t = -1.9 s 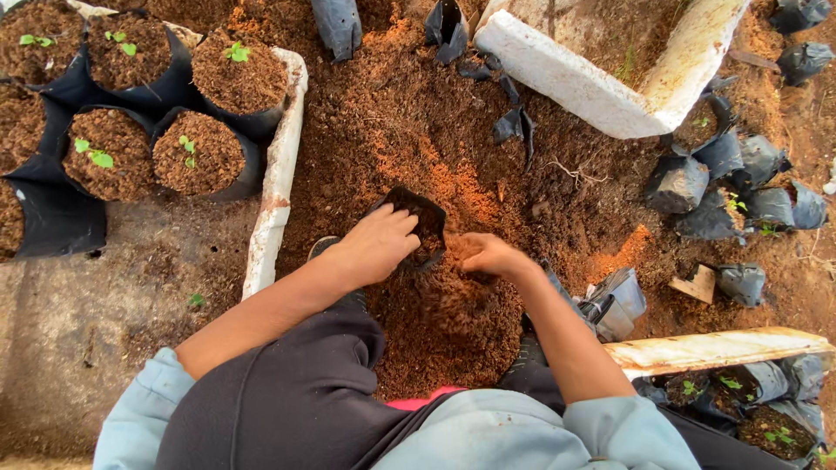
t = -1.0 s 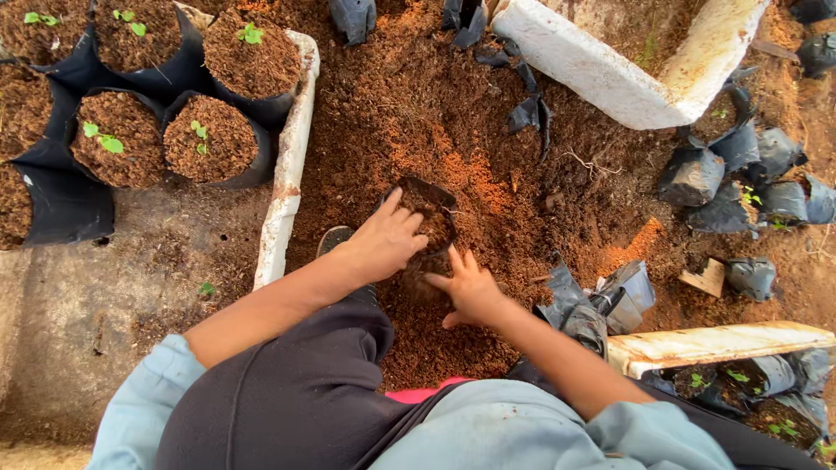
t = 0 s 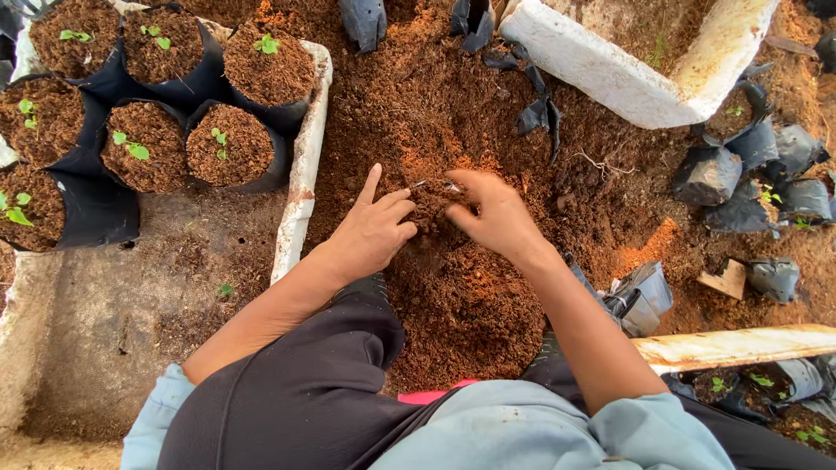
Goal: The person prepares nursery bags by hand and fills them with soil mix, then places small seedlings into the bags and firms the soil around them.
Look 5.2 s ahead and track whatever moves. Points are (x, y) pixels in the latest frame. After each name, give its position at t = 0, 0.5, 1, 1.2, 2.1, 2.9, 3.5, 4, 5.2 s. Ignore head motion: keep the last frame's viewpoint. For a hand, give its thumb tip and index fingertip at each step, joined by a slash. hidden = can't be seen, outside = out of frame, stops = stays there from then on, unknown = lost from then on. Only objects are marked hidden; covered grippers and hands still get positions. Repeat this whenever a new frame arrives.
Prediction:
small green seedling with root ball: hidden hidden hidden hidden hidden outside outside (676, 137) (658, 223)
small worn black seedling bag: hidden hidden hidden hidden hidden outside outside (627, 169) (624, 210)
left hand: (405, 236)/(411, 232) (412, 261)/(411, 246) (415, 239)/(418, 216) (423, 225)/(424, 207) (388, 206)/(387, 189) (373, 120)/(370, 107) (675, 288)/(688, 195) (619, 216)/(611, 78) (585, 245)/(684, 159)
right hand: (451, 214)/(452, 176) (455, 209)/(444, 191) (476, 240)/(461, 196) (467, 267)/(460, 242) (672, 239)/(692, 219) outside outside (563, 233)/(688, 153) (610, 236)/(644, 188)

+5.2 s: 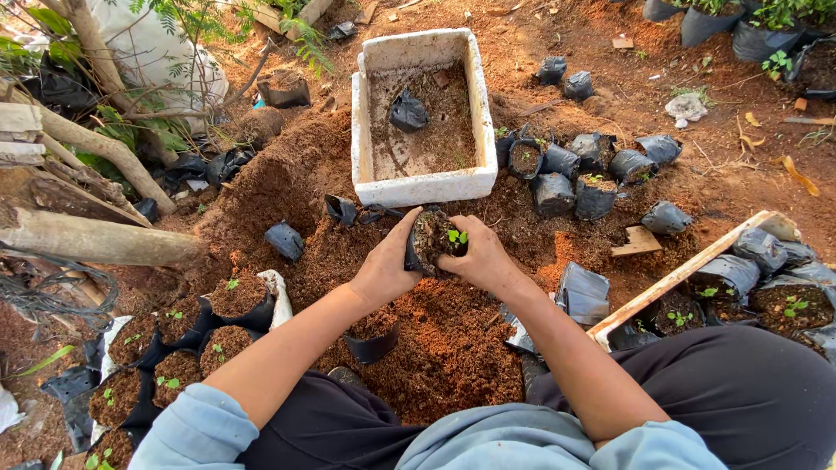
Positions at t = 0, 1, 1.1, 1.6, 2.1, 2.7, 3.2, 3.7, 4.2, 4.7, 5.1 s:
small green seedling with root ball: (455, 238) (483, 224) (486, 228) (496, 244) (492, 248) (487, 251) (488, 254) (451, 265) (386, 283) (373, 290) (353, 317)
small worn black seedling bag: (431, 243) (435, 237) (438, 244) (421, 255) (432, 243) (421, 254) (306, 260) hidden hidden hidden hidden
left hand: (422, 274)/(420, 204) (412, 255)/(415, 243) (416, 255)/(415, 254) (425, 248)/(406, 246) (428, 241)/(408, 246) (424, 263)/(408, 263) (296, 251)/(281, 260) outside (382, 365)/(376, 320) (383, 363)/(381, 338) (370, 341)/(360, 321)
right hand: (442, 261)/(446, 226) (465, 241)/(471, 216) (463, 245)/(461, 217) (475, 252)/(492, 236) (476, 264)/(496, 244) (471, 266)/(488, 242) (473, 269)/(489, 244) (443, 286)/(455, 258) (394, 309)/(397, 283) (375, 314)/(383, 282) (388, 335)/(376, 313)

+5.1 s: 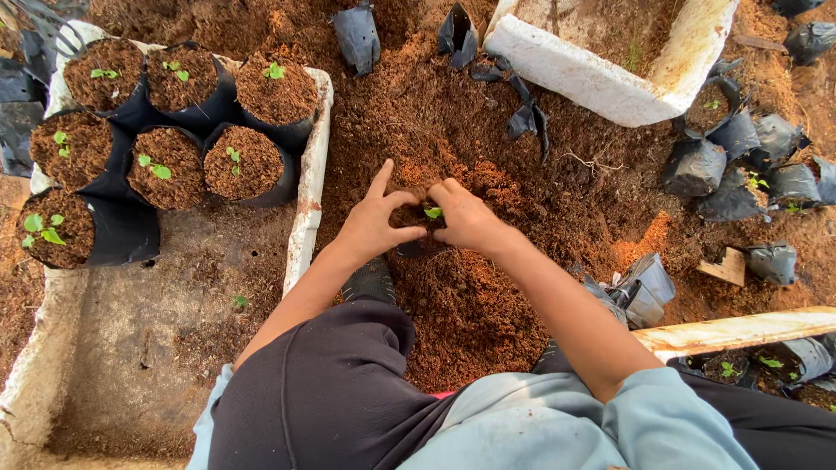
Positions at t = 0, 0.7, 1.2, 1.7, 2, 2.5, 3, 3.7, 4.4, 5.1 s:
black nursery bag filled with soil: (415, 230) (424, 231) (428, 228) (433, 223) (431, 224) (425, 224) (432, 223) (432, 221) (438, 225) (429, 230)
left hand: (422, 236)/(417, 206) (423, 232)/(422, 215) (426, 232)/(432, 209) (427, 233)/(441, 212) (424, 232)/(430, 194) (418, 230)/(419, 192) (423, 230)/(418, 215) (424, 227)/(419, 201) (408, 222)/(394, 229) (403, 229)/(388, 239)
right hand: (440, 236)/(436, 203) (445, 223)/(439, 215) (459, 326)/(445, 307) (452, 201)/(435, 180) (456, 198)/(458, 191) (436, 242)/(432, 233) (441, 243)/(439, 232) (450, 204)/(439, 188) (465, 208)/(476, 217) (463, 213)/(464, 207)

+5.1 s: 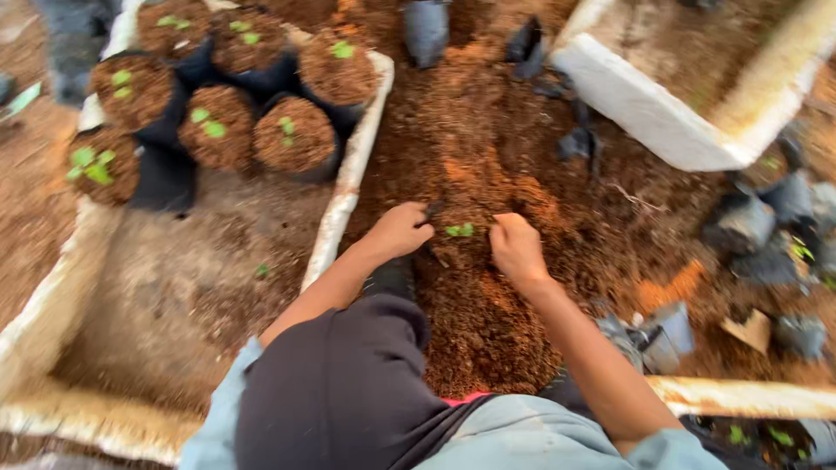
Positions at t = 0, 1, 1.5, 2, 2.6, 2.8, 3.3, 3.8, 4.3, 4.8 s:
black nursery bag filled with soil: (460, 235) (188, 196) (207, 185) stops
small green seedling with root ball: (460, 231) (179, 187) (172, 187) stops
torn black plastic scrap: (579, 144) (579, 144) (579, 144) (579, 144) (579, 144) (548, 156) (532, 127) (481, 73) (407, 56) (407, 56)
torn empty black bag: (525, 48) (525, 48) (525, 48) (525, 48) (525, 48) (525, 48) (525, 48) (469, 68) outside outside
left hand: (432, 228)/(415, 236) (208, 226)/(196, 221) (203, 225)/(223, 220) (345, 200)/(350, 197) (410, 229)/(420, 227) (406, 236)/(414, 235) (407, 247)/(414, 246) (409, 251)/(417, 248) (409, 243)/(416, 244) (388, 191)/(397, 188)
right hand: (496, 224)/(497, 217) (506, 247)/(511, 244) (454, 333)/(457, 325) (570, 252)/(607, 245) (558, 191)/(566, 176) (551, 161)/(556, 153) (553, 122)/(551, 114) (506, 44)/(502, 33) (587, 129)/(590, 115) (620, 305)/(637, 313)

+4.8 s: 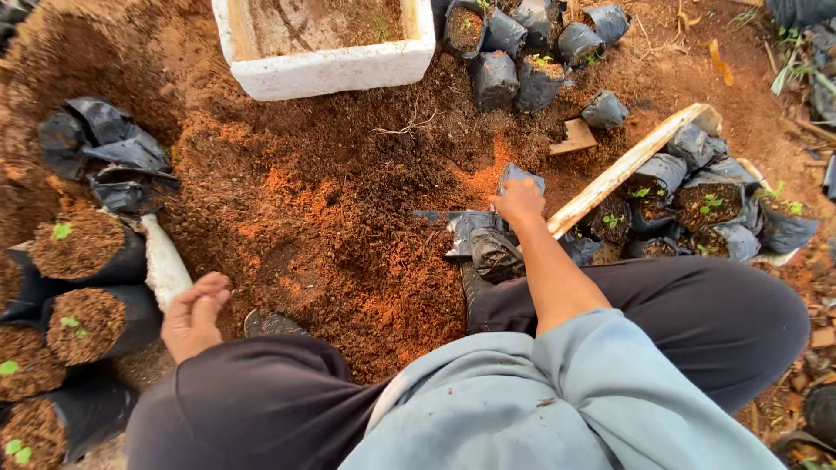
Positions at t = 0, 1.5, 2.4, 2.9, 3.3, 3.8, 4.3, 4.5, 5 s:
stack of flat black nursery bags: (468, 227) (457, 214) (326, 157) (308, 157) (322, 155) (409, 113) (489, 139) (512, 163) (533, 164)
folded new black nursery bag: hidden hidden hidden hidden (342, 158) (435, 72) (698, 65) (669, 71) (476, 136)
left hand: (207, 292)/(210, 285) (315, 296)/(308, 274) (308, 177)/(323, 177) (315, 181)/(313, 166) (322, 172)/(319, 149) (412, 89)/(417, 94) (507, 131)/(504, 136) (554, 172)/(538, 176) (451, 111)/(454, 102)
right hand: (483, 202)/(502, 195) (446, 215)/(461, 197) (312, 216)/(319, 162) (323, 199)/(316, 171) (341, 173)/(339, 153) (443, 89)/(453, 71) (722, 46)/(732, 40) (710, 62)/(716, 58) (531, 176)/(516, 165)

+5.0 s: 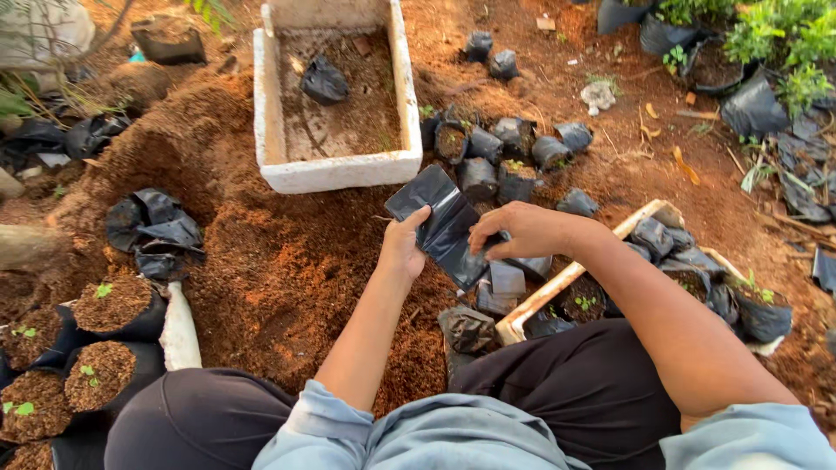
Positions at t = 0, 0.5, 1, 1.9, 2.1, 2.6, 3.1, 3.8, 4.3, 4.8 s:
folded new black nursery bag: (444, 225) (457, 178) (370, 159) (373, 173) (385, 161) (366, 135) (380, 169) (383, 168) (429, 183) (389, 181)
left hand: (427, 204)/(431, 198) (420, 167)/(435, 178) (369, 142)/(389, 151) (361, 164)/(376, 169) (375, 172)/(385, 184) (376, 171)/(370, 157) (323, 161)/(362, 164) (364, 175)/(375, 175) (421, 200)/(426, 200) (384, 180)/(394, 189)
right hand: (486, 258)/(475, 248) (463, 158)/(468, 153) (380, 159)/(401, 153) (391, 149)/(388, 147) (414, 128)/(408, 125) (410, 107)/(397, 129) (420, 165)/(399, 148) (425, 153)/(446, 159) (458, 160)/(464, 161) (399, 192)/(416, 183)

